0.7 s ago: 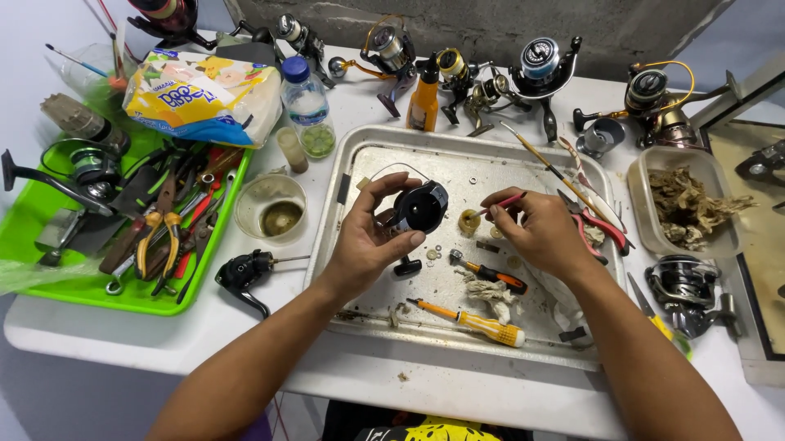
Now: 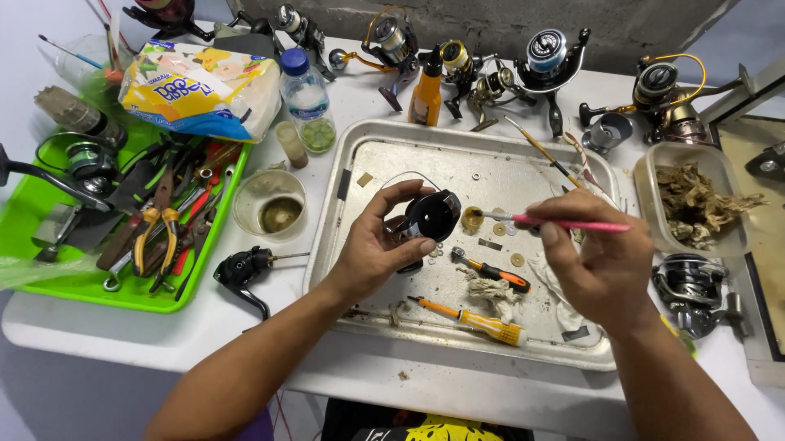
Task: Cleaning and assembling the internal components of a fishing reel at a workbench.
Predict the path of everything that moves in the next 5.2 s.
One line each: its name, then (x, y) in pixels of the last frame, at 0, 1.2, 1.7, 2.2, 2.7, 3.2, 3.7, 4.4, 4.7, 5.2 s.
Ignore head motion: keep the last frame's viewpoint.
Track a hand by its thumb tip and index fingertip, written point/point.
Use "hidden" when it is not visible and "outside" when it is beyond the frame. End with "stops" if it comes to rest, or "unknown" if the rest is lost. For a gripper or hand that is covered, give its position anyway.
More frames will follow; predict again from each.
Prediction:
black fishing reel rotor with wire bail: (432, 216) (439, 230) (439, 230) (440, 232) stops
small pink-handled brush: (552, 223) (501, 257) (495, 260) (500, 252) (501, 257) (498, 256) (503, 254) (495, 266) stops
left hand: (431, 246)/(422, 186) (438, 258)/(430, 191) (439, 258)/(431, 191) (440, 262)/(432, 191) stops
right hand: (543, 226)/(535, 211) (486, 256)/(475, 251) (480, 255)/(469, 253) (489, 249)/(474, 249) (486, 254)/(474, 251) (486, 253)/(474, 250) (493, 252)/(478, 249) (489, 265)/(469, 263) (492, 258)/(477, 253) (489, 262)/(474, 257)

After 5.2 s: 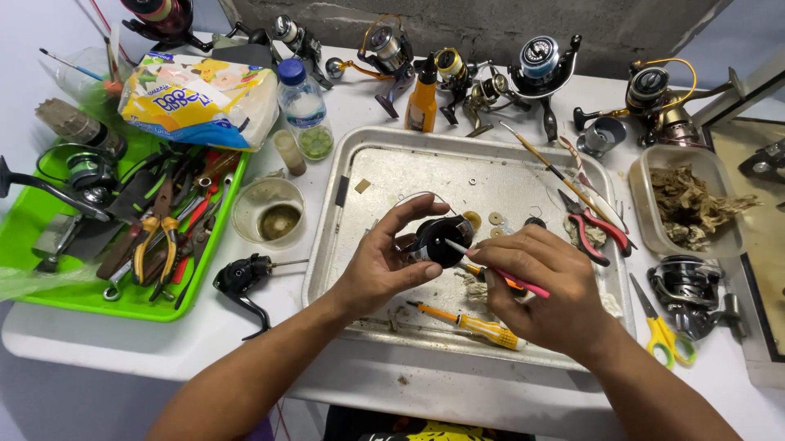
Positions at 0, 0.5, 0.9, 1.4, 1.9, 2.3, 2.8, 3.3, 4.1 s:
black fishing reel rotor with wire bail: (442, 241) (442, 242) (443, 242) (442, 242) (413, 209) (416, 214) (423, 220) (429, 229) (449, 281)
small pink-handled brush: (495, 268) (490, 274) (494, 271) (498, 272) (515, 190) (514, 222) (504, 233) (502, 233) hidden
left hand: (439, 271)/(434, 197) (440, 272)/(434, 198) (440, 271)/(434, 198) (438, 271)/(432, 197) (408, 235)/(398, 167) (414, 242)/(397, 168) (421, 250)/(408, 174) (428, 258)/(418, 182) (427, 304)/(447, 206)
right hand: (487, 266)/(472, 261) (481, 271)/(465, 268) (485, 268)/(471, 265) (487, 269)/(472, 267) (529, 220)/(506, 201) (522, 238)/(519, 223) (511, 244)/(505, 236) (505, 243)/(506, 232) (450, 316)/(441, 249)

